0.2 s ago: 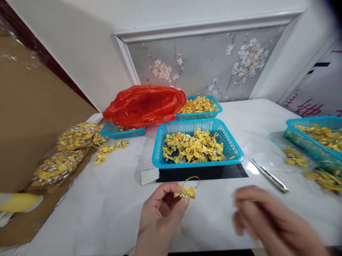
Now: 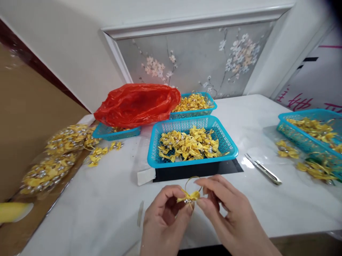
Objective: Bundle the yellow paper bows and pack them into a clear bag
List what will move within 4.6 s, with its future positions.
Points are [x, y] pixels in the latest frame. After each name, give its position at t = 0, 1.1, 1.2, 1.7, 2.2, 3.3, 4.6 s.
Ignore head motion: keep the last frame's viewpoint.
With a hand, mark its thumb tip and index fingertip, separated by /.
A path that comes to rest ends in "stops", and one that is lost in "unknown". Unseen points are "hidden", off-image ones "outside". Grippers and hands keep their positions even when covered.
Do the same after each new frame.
yellow bow with gold loop and bells: [189, 198] [190, 195] [191, 194] [191, 194] [192, 195] [193, 196] [200, 205]
left hand: [194, 201]/[185, 198] [195, 199]/[188, 189] [196, 199]/[188, 190] [197, 197]/[190, 191] [198, 198]/[190, 191] [200, 200]/[192, 193] [190, 217]/[199, 212]
right hand: [203, 200]/[196, 194] [220, 204]/[201, 204] [219, 203]/[199, 202] [213, 203]/[200, 195] [215, 204]/[201, 196] [216, 206]/[201, 197] unknown

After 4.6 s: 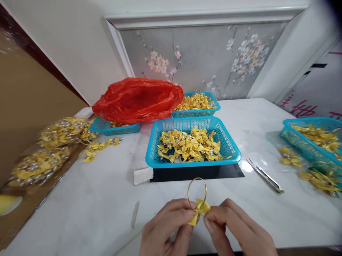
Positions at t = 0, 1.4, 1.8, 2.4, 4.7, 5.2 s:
yellow bow with gold loop and bells: [199, 211] [196, 202] [200, 208] [213, 237] hidden [204, 223]
left hand: [188, 223]/[199, 220] [188, 207]/[187, 211] [191, 214]/[193, 218] [207, 228]/[201, 234] unknown

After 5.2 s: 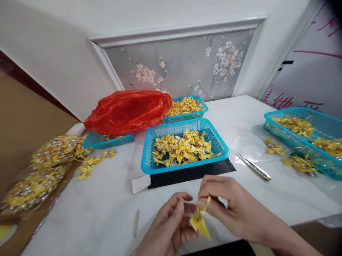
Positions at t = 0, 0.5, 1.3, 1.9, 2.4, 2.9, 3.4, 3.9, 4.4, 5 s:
yellow bow with gold loop and bells: [199, 220] [199, 201] [191, 198] [189, 198] [193, 202] [188, 198] [188, 201] [187, 205] [188, 205] [187, 203]
left hand: [185, 202]/[192, 198] [197, 202]/[189, 186] [194, 202]/[200, 195] [186, 204]/[195, 198] [185, 207]/[192, 212] [189, 204]/[192, 211] [188, 206]/[191, 213] [182, 197]/[184, 213] [185, 197]/[185, 211] [186, 200]/[189, 214]
right hand: [201, 200]/[202, 214] [195, 188]/[201, 204] [203, 192]/[195, 191] [198, 224]/[192, 241] unknown

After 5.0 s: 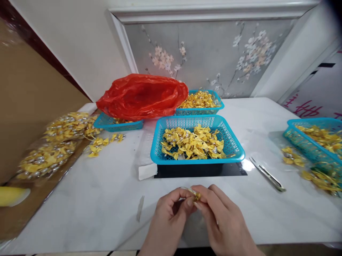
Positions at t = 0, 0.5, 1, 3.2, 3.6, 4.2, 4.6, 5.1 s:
yellow bow with gold loop and bells: [196, 196] [197, 197] [190, 198] [179, 181] [186, 182] [211, 194] [216, 193] [214, 199]
metal thread snips: [269, 176] [269, 176] [269, 176] [269, 176] [269, 176] [263, 170] [246, 202] [231, 201]
left hand: [195, 194]/[196, 208] [193, 193]/[195, 207] [196, 195]/[200, 206] [179, 180]/[170, 182] [185, 184]/[187, 182] [206, 198]/[211, 191] [210, 200]/[216, 192] [210, 205]/[217, 197]
right hand: [202, 202]/[191, 191] [210, 203]/[198, 196] [203, 202]/[190, 193] unknown

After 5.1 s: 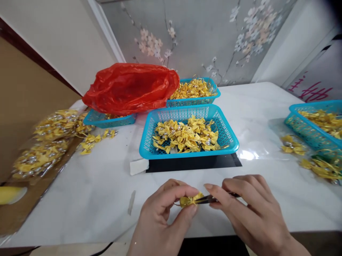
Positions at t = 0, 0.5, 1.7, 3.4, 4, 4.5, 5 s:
yellow bow with gold loop and bells: [191, 200] [192, 200] [192, 193] [13, 193] [38, 158] stops
metal thread snips: [215, 198] [211, 200] [261, 178] stops
left hand: [194, 202]/[201, 195] [195, 205]/[200, 197] [190, 194]/[199, 184] [70, 178]/[74, 178] unknown
right hand: [219, 198]/[209, 189] [219, 197]/[205, 192] [204, 194]/[198, 194] unknown

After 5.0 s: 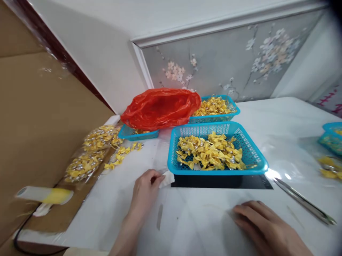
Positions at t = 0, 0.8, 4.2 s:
left hand: [162, 175]/[161, 182] [162, 174]/[167, 175] [205, 213]/[189, 213]
right hand: [239, 217]/[233, 213] [219, 208]/[218, 217] unknown

